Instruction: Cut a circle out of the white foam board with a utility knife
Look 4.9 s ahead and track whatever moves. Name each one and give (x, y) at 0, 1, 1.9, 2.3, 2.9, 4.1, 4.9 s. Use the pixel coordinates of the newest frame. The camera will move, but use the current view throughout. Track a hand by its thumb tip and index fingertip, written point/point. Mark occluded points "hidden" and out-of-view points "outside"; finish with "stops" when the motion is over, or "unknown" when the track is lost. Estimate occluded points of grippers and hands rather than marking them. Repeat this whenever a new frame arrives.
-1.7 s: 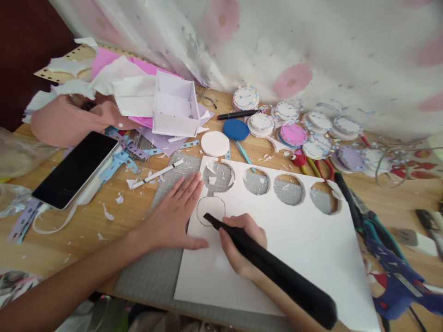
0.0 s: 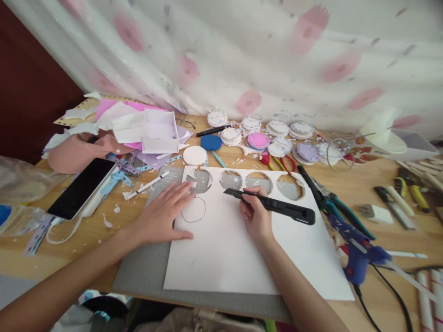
black utility knife: (270, 204) (258, 206) (258, 208) (240, 221) (216, 217) (211, 217) (219, 227)
white foam board with round holes: (253, 232) (257, 234) (255, 233) (256, 231) (255, 235) (244, 224) (238, 221)
left hand: (193, 234)/(197, 194) (208, 213)/(205, 201) (203, 207)/(202, 200) (204, 208)/(202, 200) (194, 197)/(203, 199) (184, 203)/(192, 195) (181, 206)/(186, 201)
right hand: (245, 194)/(250, 193) (232, 199)/(238, 196) (230, 198)/(236, 195) (223, 209)/(219, 194) (209, 206)/(206, 192) (203, 201)/(205, 188) (202, 206)/(211, 197)

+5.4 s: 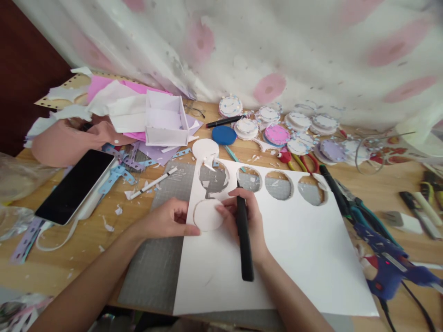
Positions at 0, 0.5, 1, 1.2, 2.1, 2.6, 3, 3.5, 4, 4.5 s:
black utility knife: (244, 233) (243, 234) (271, 234) (277, 258) (236, 285) (238, 285) (243, 285) (279, 245) (246, 285) (221, 280)
left hand: (200, 233)/(206, 227) (199, 226)/(199, 227) (193, 214)/(188, 223) (196, 212)/(188, 220) (199, 209)/(188, 220) (199, 209)/(185, 221) (199, 209)/(185, 221) (195, 211)/(183, 221) (197, 208)/(182, 221) (195, 204)/(180, 223)
right hand: (221, 207)/(231, 197) (223, 206)/(231, 197) (252, 207)/(248, 190) (234, 223)/(239, 212) (213, 249)/(203, 251) (208, 248)/(207, 256) (211, 249)/(211, 258) (238, 221)/(239, 217) (207, 237)/(208, 235) (201, 241)/(197, 238)

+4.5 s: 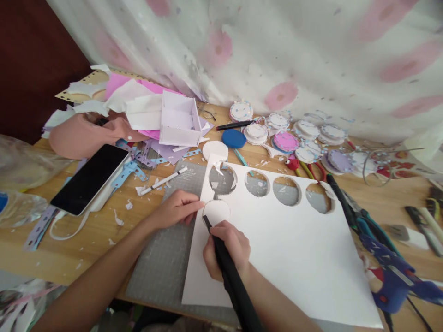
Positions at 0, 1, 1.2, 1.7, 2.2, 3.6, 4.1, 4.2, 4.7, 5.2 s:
black utility knife: (232, 279) (280, 262) (260, 247) (253, 273) (238, 275) (235, 276) (251, 271) (276, 266) (277, 245) (249, 243)
left hand: (205, 203)/(190, 221) (205, 204)/(190, 218) (205, 204)/(190, 219) (201, 203)/(187, 218) (202, 203)/(189, 217) (202, 206)/(186, 214) (201, 206)/(186, 216) (202, 205)/(192, 215) (205, 194)/(209, 194) (206, 195)/(203, 202)
right hand: (212, 240)/(209, 237) (232, 222)/(234, 219) (225, 211)/(229, 206) (213, 219)/(219, 220) (211, 224)/(211, 226) (209, 223)/(209, 232) (213, 225)/(217, 230) (224, 222)/(229, 225) (253, 198)/(250, 193) (224, 209)/(235, 208)

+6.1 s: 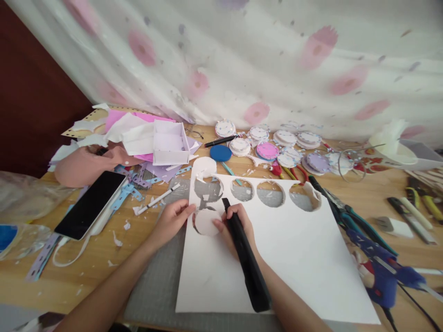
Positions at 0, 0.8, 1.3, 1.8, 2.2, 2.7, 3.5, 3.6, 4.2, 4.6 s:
black utility knife: (245, 255) (229, 233) (236, 239) (249, 248) (247, 248) (247, 250) (292, 250) (289, 237) (266, 222) (258, 234)
white foam board with round holes: (269, 244) (277, 254) (280, 266) (279, 262) (280, 256) (281, 256) (279, 255) (279, 251) (265, 238) (263, 239)
left hand: (197, 205)/(194, 216) (213, 266)/(203, 229) (201, 259)/(202, 230) (216, 229)/(214, 211) (215, 226)/(209, 211) (215, 225)/(213, 211) (208, 212)/(208, 205) (214, 214)/(211, 206) stops
right hand: (217, 221)/(228, 219) (214, 215)/(219, 210) (221, 219)/(223, 213) (240, 220)/(239, 217) (241, 219)/(239, 217) (243, 223)/(239, 221) (255, 217)/(260, 214) (250, 216)/(257, 214) (236, 218)/(233, 214) (224, 235)/(225, 232)

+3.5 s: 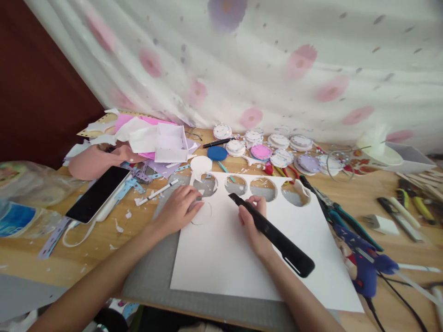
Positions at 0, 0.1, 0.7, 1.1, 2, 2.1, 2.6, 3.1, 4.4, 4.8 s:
black utility knife: (272, 234) (269, 223) (251, 211) (244, 222) (249, 214) (249, 215) (267, 205) (267, 205) (247, 210) (228, 189)
white foam board with round holes: (260, 238) (261, 236) (251, 226) (249, 227) (250, 227) (250, 227) (257, 233) (265, 241) (254, 239) (250, 239)
white foam circle: (201, 213) (201, 213) (201, 213) (201, 213) (201, 213) (201, 213) (201, 213) (202, 210) (176, 201) (188, 219)
left hand: (201, 202)/(202, 198) (207, 206)/(205, 199) (205, 207)/(204, 199) (206, 205)/(204, 199) (206, 206)/(204, 200) (206, 205)/(204, 199) (182, 183)/(187, 181) (208, 221)/(210, 204) (177, 204)/(177, 200) (181, 228)/(192, 223)
right hand: (241, 206)/(247, 204) (236, 205)/(243, 203) (225, 208)/(223, 205) (214, 222)/(215, 221) (218, 215)/(222, 217) (220, 214)/(224, 218) (246, 193)/(249, 202) (246, 194)/(250, 203) (225, 195)/(226, 198) (208, 185)/(214, 192)

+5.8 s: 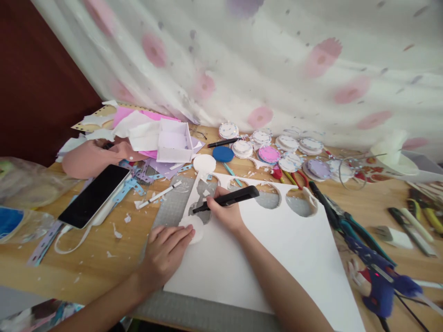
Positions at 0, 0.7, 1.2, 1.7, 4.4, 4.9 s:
black utility knife: (228, 198) (276, 226) (256, 241) (248, 238) (254, 239) (263, 231)
white foam board with round holes: (260, 251) (264, 267) stops
white foam circle: (192, 229) (222, 247) (220, 234) (207, 230) stops
left hand: (184, 238)/(198, 236) (218, 246)/(227, 231) (212, 248)/(221, 223) (154, 177)/(150, 180) (163, 168)/(155, 175) unknown
right hand: (208, 197)/(219, 207) (253, 207)/(257, 198) (259, 227)/(244, 213) (258, 223)/(245, 213) (255, 218)/(250, 212) (265, 212)/(261, 207)

